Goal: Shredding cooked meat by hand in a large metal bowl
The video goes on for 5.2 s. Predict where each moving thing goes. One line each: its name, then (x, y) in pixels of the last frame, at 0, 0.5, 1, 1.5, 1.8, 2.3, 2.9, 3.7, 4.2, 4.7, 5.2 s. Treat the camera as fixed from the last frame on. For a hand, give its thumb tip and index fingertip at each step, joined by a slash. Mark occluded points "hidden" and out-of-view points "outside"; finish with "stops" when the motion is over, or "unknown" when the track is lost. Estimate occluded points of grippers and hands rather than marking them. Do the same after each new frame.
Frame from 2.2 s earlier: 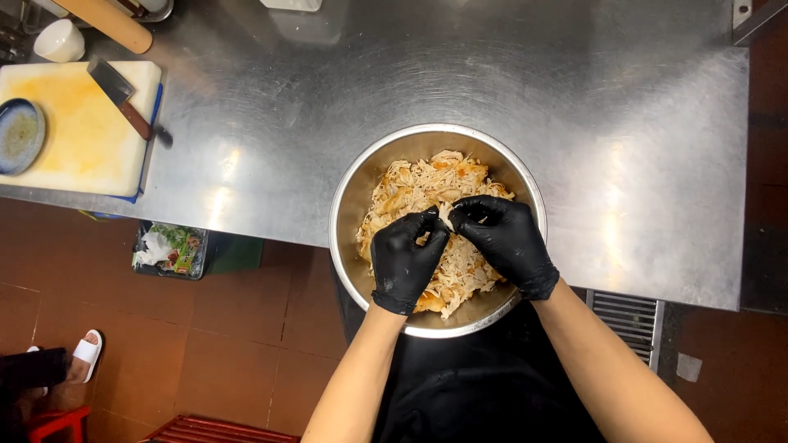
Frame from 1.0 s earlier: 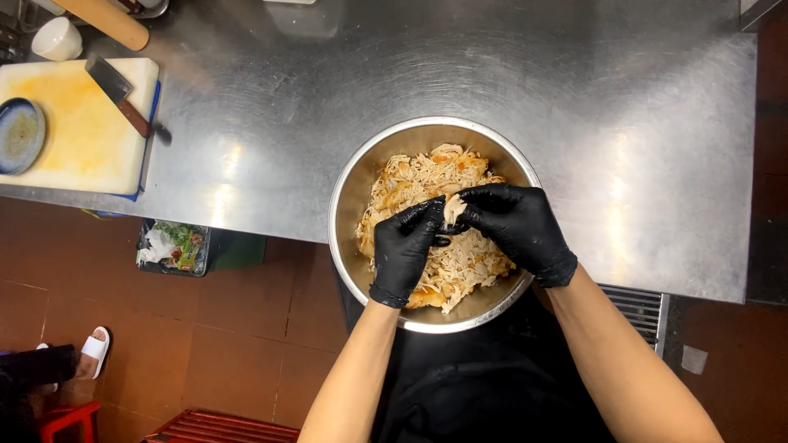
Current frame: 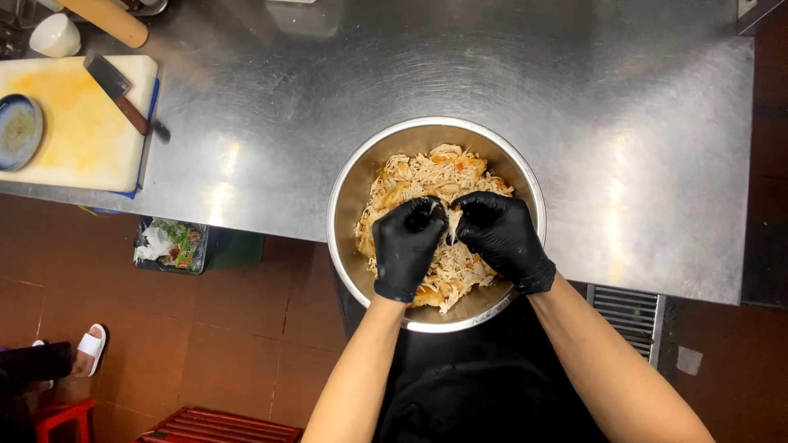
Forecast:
shredded cooked chicken: (452, 220) (446, 212) (445, 209) (454, 230) (443, 216) (440, 215) (411, 201) (436, 216) (420, 221) (444, 199) (443, 199)
left hand: (442, 207)/(438, 204) (443, 211)/(433, 200) (449, 211)/(438, 195) (436, 227)/(439, 210) (432, 220)/(433, 206) (444, 220)/(444, 218) (397, 193)/(405, 209) (410, 206)/(396, 178) (377, 188)/(368, 176) (429, 196)/(422, 193) (439, 209)/(425, 187)
right hand: (452, 229)/(455, 209) (447, 214)/(448, 204) (444, 221)/(448, 210) (468, 229)/(466, 216) (463, 235)/(458, 204) (455, 224)/(450, 208) (415, 207)/(416, 193) (452, 204)/(462, 178) (445, 216)/(456, 188) (430, 211)/(442, 186) (440, 208)/(449, 179)

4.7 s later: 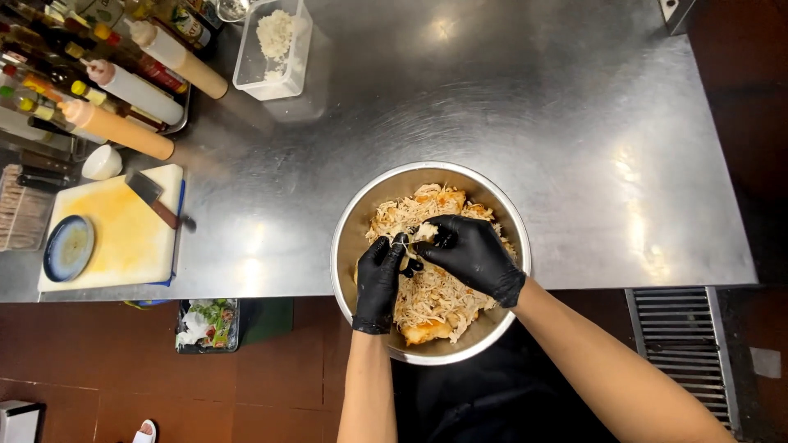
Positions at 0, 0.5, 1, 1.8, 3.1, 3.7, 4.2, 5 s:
shredded cooked chicken: (422, 235) (421, 236) (420, 257) (413, 262) (425, 235) (411, 240) (379, 249) (414, 252)
left hand: (409, 235)/(406, 234) (420, 245)/(407, 229) (406, 259)/(387, 236) (370, 269)/(366, 257) (425, 237)/(415, 229) (397, 245)/(395, 237) (401, 260)/(393, 255) (413, 263)/(404, 251)
right hand: (408, 248)/(416, 224) (418, 244)/(422, 217) (441, 279)/(431, 248) (420, 242)/(419, 231) (430, 233)/(426, 229) (417, 238)/(414, 235) unknown

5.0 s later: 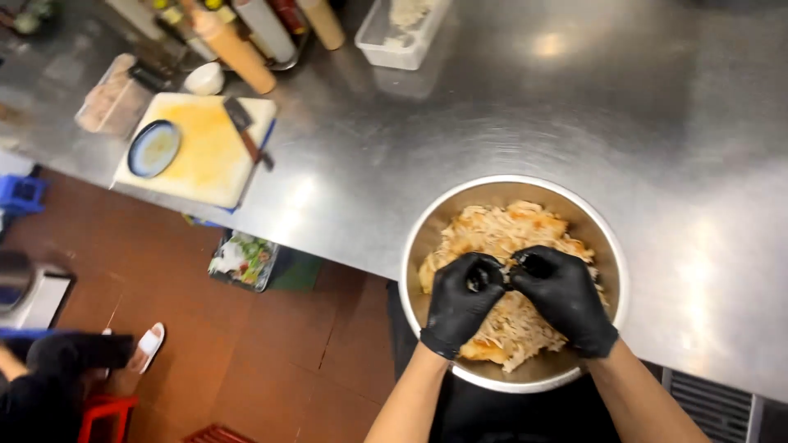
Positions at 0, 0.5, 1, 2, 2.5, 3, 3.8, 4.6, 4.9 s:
shredded cooked chicken: (507, 268) (530, 262) (535, 264) (514, 268) (501, 276) (494, 268) (488, 255) (503, 245) (507, 241)
left hand: (505, 279)/(500, 264) (527, 258)/(523, 254) (527, 266)/(526, 265) (493, 280)/(498, 242) (468, 275)/(488, 257) (463, 262)/(470, 251) (454, 258)/(457, 245) (494, 253)/(487, 250) (496, 251)/(490, 244)
right hand: (500, 276)/(512, 259) (526, 271)/(531, 259) (537, 279)/(541, 261) (536, 274)/(537, 260) (516, 231)/(512, 201) (511, 228)/(520, 222) (490, 210)/(505, 208) (486, 254)/(499, 250) (498, 248)/(515, 239)

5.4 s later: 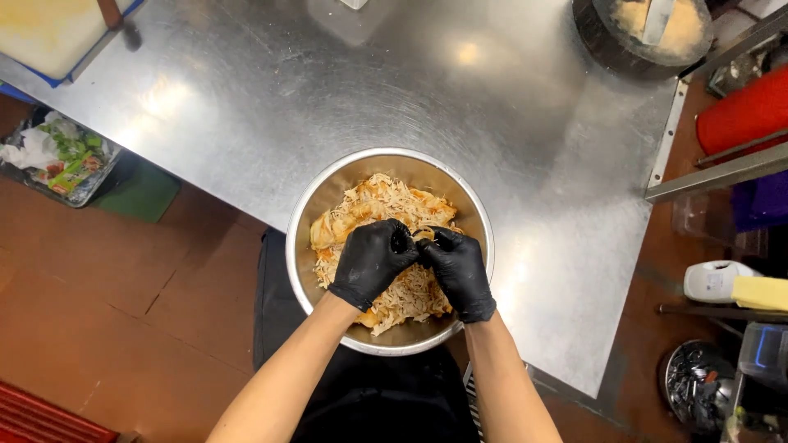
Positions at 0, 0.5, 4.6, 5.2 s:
shredded cooked chicken: (422, 235) (419, 245) (357, 220) (415, 244)
right hand: (413, 240)/(418, 229) (416, 254)/(424, 248) (355, 234)/(359, 226) (399, 251)/(420, 230)

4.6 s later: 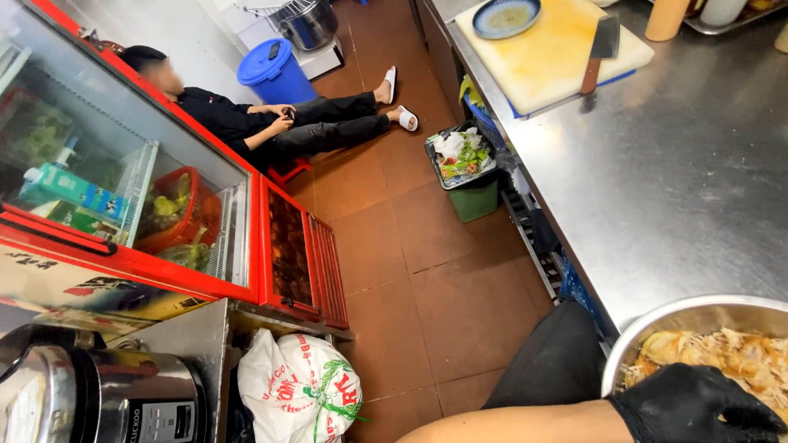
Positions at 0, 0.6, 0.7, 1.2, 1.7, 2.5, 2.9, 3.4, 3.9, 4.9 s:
shredded cooked chicken: (720, 359) outside outside outside outside outside outside outside outside outside
right hand: (706, 371)/(717, 367) outside outside outside outside outside outside outside outside (781, 441)/(783, 434)

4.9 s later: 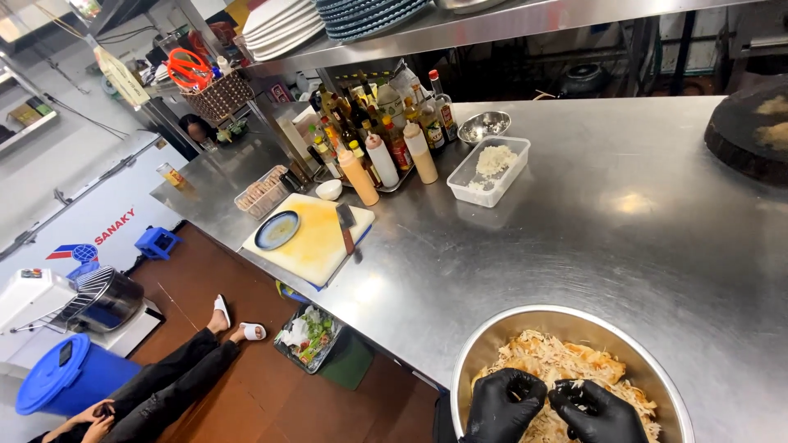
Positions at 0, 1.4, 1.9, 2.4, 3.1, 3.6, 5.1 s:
shredded cooked chicken: (550, 381) hidden (510, 369) (544, 381) (551, 384) (553, 398) (554, 398)

